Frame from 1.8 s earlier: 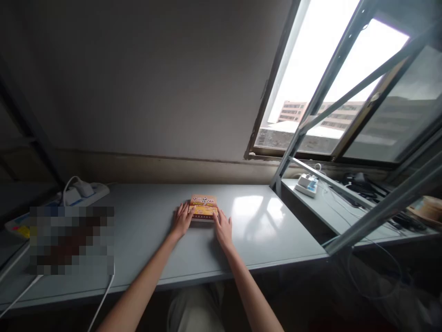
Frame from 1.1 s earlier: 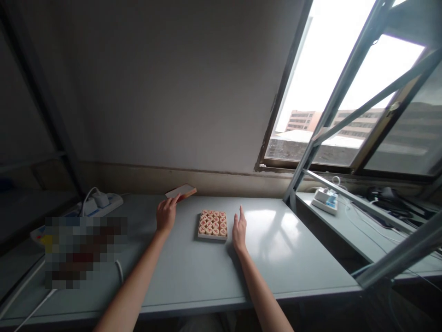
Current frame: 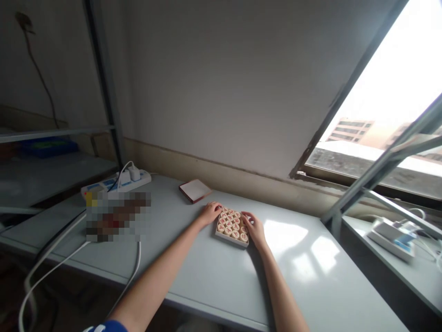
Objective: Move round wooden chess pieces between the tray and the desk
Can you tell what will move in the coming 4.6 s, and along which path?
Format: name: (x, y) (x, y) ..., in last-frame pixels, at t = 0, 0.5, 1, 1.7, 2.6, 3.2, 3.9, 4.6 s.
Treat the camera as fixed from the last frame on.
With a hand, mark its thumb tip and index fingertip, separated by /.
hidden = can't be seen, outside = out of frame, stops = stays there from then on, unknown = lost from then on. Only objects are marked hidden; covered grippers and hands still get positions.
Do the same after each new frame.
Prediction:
round wooden chess piece: (244, 217) (246, 218) (257, 221) hidden (273, 223) stops
round wooden chess piece: (245, 223) (245, 223) (245, 223) (247, 222) (257, 225) (263, 227) (269, 228) (276, 229)
round wooden chess piece: (245, 230) (245, 230) (245, 230) (245, 230) (244, 230) (263, 234) (274, 230) (276, 235)
right hand: (245, 216)/(242, 213) (245, 217)/(245, 216) (258, 217)/(258, 217) (250, 220)/(251, 219) (245, 231)/(244, 227) (266, 231)/(271, 233) (274, 229)/(272, 225) (274, 233)/(282, 224)

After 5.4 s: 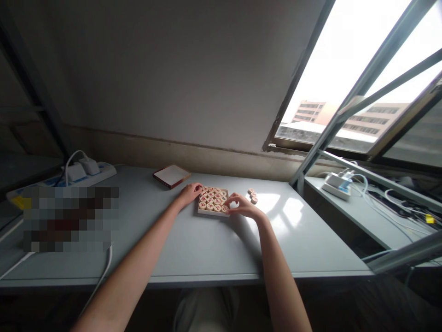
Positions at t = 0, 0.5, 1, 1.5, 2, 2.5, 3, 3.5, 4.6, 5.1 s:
round wooden chess piece: (251, 191) (251, 191) (256, 192) (262, 192) (268, 194) (268, 194) (268, 194) (268, 194) (268, 194) hidden
round wooden chess piece: (225, 208) (254, 207) (259, 207) (265, 207) (271, 208) (271, 208) (271, 208) hidden hidden hidden
round wooden chess piece: hidden hidden hidden (217, 192) (217, 190) (249, 189) (262, 195) stops
round wooden chess piece: hidden hidden hidden hidden hidden (218, 198) (222, 196) (257, 196) (265, 199) (265, 199)
round wooden chess piece: hidden hidden hidden hidden hidden hidden hidden (218, 203) (220, 198) (268, 200)
right hand: (225, 212)/(223, 206) (253, 207)/(257, 204) (239, 193)/(243, 181) (264, 195)/(259, 190) (220, 191)/(214, 188) (248, 187)/(248, 188) (219, 199)/(214, 194) (256, 195)/(256, 195) (223, 202)/(218, 199) (270, 203)/(267, 196)

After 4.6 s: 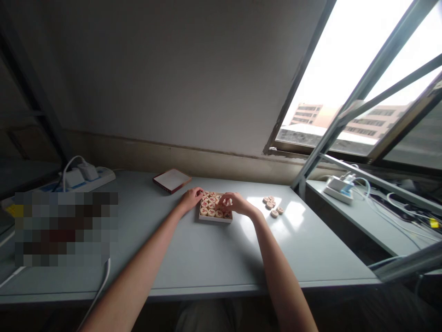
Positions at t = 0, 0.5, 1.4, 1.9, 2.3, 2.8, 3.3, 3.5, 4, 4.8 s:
round wooden chess piece: (222, 204) (271, 205) (270, 208) (270, 209) (270, 209) (270, 209) (270, 209) (270, 209) hidden hidden
round wooden chess piece: hidden (220, 214) (220, 214) (224, 210) (273, 213) (274, 215) stops
round wooden chess piece: hidden hidden hidden hidden hidden (213, 197) (213, 195) (222, 192) hidden hidden
round wooden chess piece: hidden hidden hidden hidden hidden hidden hidden hidden (212, 201) (248, 205)
right hand: (225, 208)/(220, 204) (273, 209)/(269, 201) (244, 209)/(242, 199) (220, 213)/(220, 209) (271, 215)/(271, 210) (256, 208)/(254, 201) (216, 198)/(212, 192) (218, 195)/(219, 190) (247, 191)/(246, 184) (249, 200)/(248, 201)

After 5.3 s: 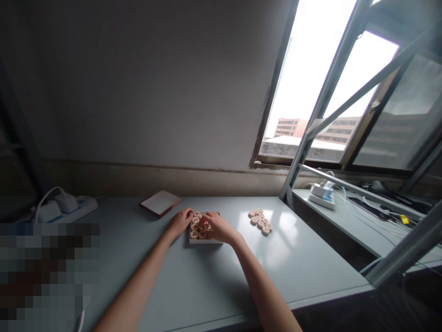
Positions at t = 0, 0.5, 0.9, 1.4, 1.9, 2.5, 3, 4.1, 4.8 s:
round wooden chess piece: (203, 227) (238, 226) (243, 224) (251, 222) hidden hidden hidden hidden hidden
round wooden chess piece: hidden (201, 234) (201, 234) (203, 231) (247, 228) (254, 225) (256, 230) hidden hidden
round wooden chess piece: hidden hidden hidden hidden hidden hidden hidden (199, 229) (228, 212)
left hand: (193, 214)/(195, 215) (193, 214)/(195, 214) (193, 214)/(194, 215) (193, 214)/(195, 214) (193, 214)/(195, 214) (193, 214)/(195, 214) (196, 218)/(197, 219) stops
right hand: (207, 231)/(201, 225) (238, 225)/(238, 221) (240, 219)/(235, 216) (209, 238)/(202, 231) (250, 227)/(248, 220) (254, 224)/(251, 220) (205, 225)/(197, 216) (235, 209)/(232, 201) (228, 214)/(229, 211)

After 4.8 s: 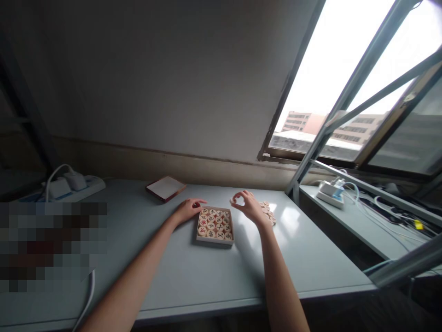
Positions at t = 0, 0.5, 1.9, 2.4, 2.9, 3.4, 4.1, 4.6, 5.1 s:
round wooden chess piece: (233, 201) (254, 209) hidden hidden hidden hidden hidden hidden hidden
round wooden chess piece: (202, 222) (201, 218) (254, 215) hidden hidden hidden hidden hidden hidden
round wooden chess piece: (201, 231) (201, 231) (207, 222) (249, 214) (250, 215) hidden hidden hidden hidden
round wooden chess piece: hidden hidden hidden (223, 212) (223, 212) (224, 210) (224, 211) (246, 209) (248, 206)
right hand: (233, 203)/(235, 201) (205, 223)/(199, 215) (202, 230)/(199, 223) (249, 213)/(247, 210) (220, 210)/(222, 208) (221, 207)/(225, 208) (220, 210)/(224, 208) (246, 206)/(244, 201) (221, 218)/(224, 216)

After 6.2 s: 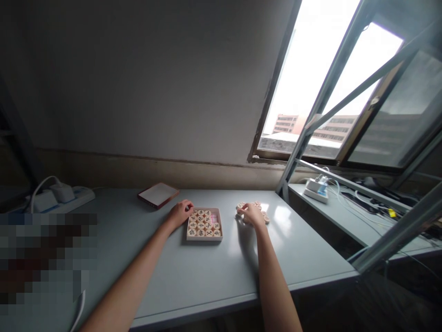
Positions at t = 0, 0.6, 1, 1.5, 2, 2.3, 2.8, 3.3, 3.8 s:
round wooden chess piece: (216, 227) (216, 225) (216, 225) (232, 217) (244, 217) hidden hidden hidden hidden
round wooden chess piece: (217, 233) (217, 233) (217, 233) (217, 233) (217, 233) (216, 230) (218, 227) (233, 223) (248, 223)
right hand: (239, 210)/(243, 212) (217, 224)/(216, 221) (217, 223)/(219, 218) (234, 217)/(237, 214) (241, 216)/(239, 215) (216, 224)/(215, 223) (217, 236)/(216, 232) (230, 223)/(230, 221) (247, 221)/(250, 215)

